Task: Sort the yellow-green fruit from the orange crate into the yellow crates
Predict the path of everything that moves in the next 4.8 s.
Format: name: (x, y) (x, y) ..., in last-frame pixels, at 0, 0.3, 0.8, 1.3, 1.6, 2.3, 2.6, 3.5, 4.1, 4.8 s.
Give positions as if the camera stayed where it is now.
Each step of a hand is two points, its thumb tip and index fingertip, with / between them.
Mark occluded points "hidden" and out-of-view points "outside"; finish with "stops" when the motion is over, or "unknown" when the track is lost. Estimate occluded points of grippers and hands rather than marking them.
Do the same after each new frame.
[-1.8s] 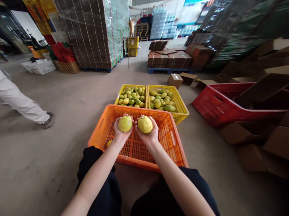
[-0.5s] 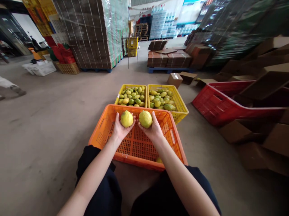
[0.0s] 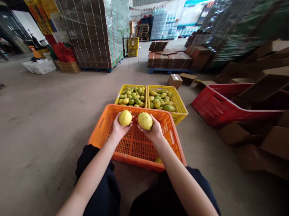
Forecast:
round yellow lemon: (125, 118) (126, 118) (122, 118) (124, 117) (124, 118) (121, 121) (122, 122) (121, 121) (118, 118) (115, 120)
pale yellow-green lemon: (145, 121) (145, 120) (143, 123) (140, 122) (139, 124) (135, 127) (136, 128) (134, 129) (130, 127) (127, 128)
left hand: (121, 113)/(129, 111) (121, 112)/(127, 110) (118, 113)/(125, 109) (118, 112)/(123, 107) (119, 113)/(123, 108) (117, 112)/(122, 111) (119, 113)/(123, 113) (119, 113)/(123, 111) (114, 112)/(118, 108) (112, 114)/(117, 109)
right hand: (148, 113)/(142, 114) (148, 113)/(146, 113) (146, 113)/(141, 114) (141, 115)/(140, 115) (141, 116)/(138, 117) (130, 135)/(133, 120) (131, 136)/(134, 121) (127, 136)/(132, 121) (134, 124)/(129, 115) (130, 127)/(126, 116)

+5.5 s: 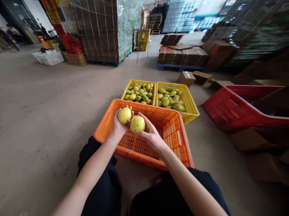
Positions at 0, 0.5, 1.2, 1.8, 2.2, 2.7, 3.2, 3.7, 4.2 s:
round yellow lemon: (125, 115) (126, 115) (126, 116) (124, 116) (122, 117) (126, 118) (127, 118) (125, 116) (114, 111)
pale yellow-green lemon: (137, 124) (139, 126) (139, 126) (136, 126) (135, 126) (144, 118) (150, 124) (144, 129) hidden
left hand: (122, 109)/(127, 104) (123, 109)/(128, 104) (124, 110)/(129, 104) (121, 110)/(126, 106) (120, 111)/(125, 106) (123, 110)/(126, 107) (124, 111)/(125, 107) (121, 109)/(122, 106) (110, 107)/(110, 101)
right hand: (136, 131)/(137, 112) (144, 121)/(139, 113) (145, 119)/(140, 114) (130, 136)/(135, 114) (135, 122)/(133, 117) (145, 118)/(146, 109) (157, 113)/(149, 112) (147, 123)/(143, 121) unknown

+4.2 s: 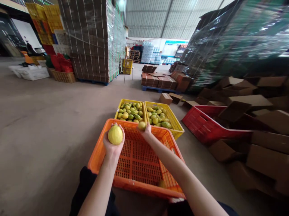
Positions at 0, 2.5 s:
left hand: (110, 131)/(111, 125) (116, 158)/(113, 157)

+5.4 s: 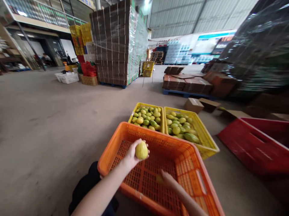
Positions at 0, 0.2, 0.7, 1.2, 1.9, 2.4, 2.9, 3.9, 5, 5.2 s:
bright yellow lemon: (141, 151) (138, 151) (128, 179) (104, 208) (100, 213) (108, 206) (128, 203) (154, 178) (151, 170) (149, 171)
oval green lemon: (159, 178) (164, 168) outside outside outside outside outside (177, 190) (175, 185) (172, 184)
left hand: (141, 140)/(145, 142) (135, 141)/(140, 144) (125, 170)/(131, 169) (103, 194)/(110, 190) (100, 198)/(106, 198) (107, 189)/(114, 190) (128, 191)/(134, 193) (155, 166)/(161, 176) (148, 160)/(160, 172) (146, 162)/(158, 172)
right hand: (155, 175)/(156, 170) (162, 172)/(165, 167) (202, 213)/(185, 201) outside outside outside outside (174, 176)/(171, 180) (176, 175)/(170, 177) (173, 175)/(168, 178)

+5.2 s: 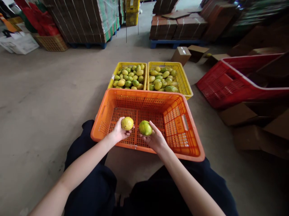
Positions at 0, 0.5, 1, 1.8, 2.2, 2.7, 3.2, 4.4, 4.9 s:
bright yellow lemon: (127, 124) (126, 123) (127, 118) (135, 121) (134, 119) (133, 118) (130, 123) (127, 122) (129, 124)
oval green lemon: (145, 128) (146, 129) (148, 126) (149, 123) (149, 122) (149, 122) (151, 127) (154, 130) (151, 130)
left hand: (125, 118)/(135, 122) (122, 118)/(132, 122) (127, 114)/(127, 115) (140, 128)/(133, 116) (137, 124)/(133, 113) (126, 116)/(131, 112) (130, 120)/(136, 120) (125, 112)/(133, 119) (128, 115)/(133, 115)
right hand: (147, 122)/(142, 124) (148, 122)/(144, 125) (145, 123)/(151, 123) (142, 127)/(153, 121) (143, 128)/(154, 120) (155, 125)/(154, 116) (154, 125)/(147, 122) (157, 119)/(149, 122) (154, 118)/(145, 121)

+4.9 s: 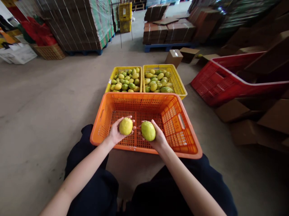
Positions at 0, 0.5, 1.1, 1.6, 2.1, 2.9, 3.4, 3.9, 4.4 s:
bright yellow lemon: (126, 126) (122, 131) (122, 131) (121, 130) (124, 122) (125, 120) (124, 119) (126, 120) (129, 123)
oval green lemon: (148, 131) (151, 136) (151, 137) (152, 135) (146, 128) stops
left hand: (125, 117)/(130, 117) (123, 121)/(125, 125) (122, 121)/(125, 125) (122, 120)/(124, 124) (119, 117)/(126, 113) (121, 117)/(129, 116) (124, 123)/(127, 112) (128, 129)/(128, 112) (134, 133)/(132, 116)
right hand: (150, 119)/(142, 122) (151, 124)/(144, 129) (150, 125)/(144, 130) (152, 124)/(144, 128) (150, 123)/(143, 120) (148, 120)/(143, 123) stops

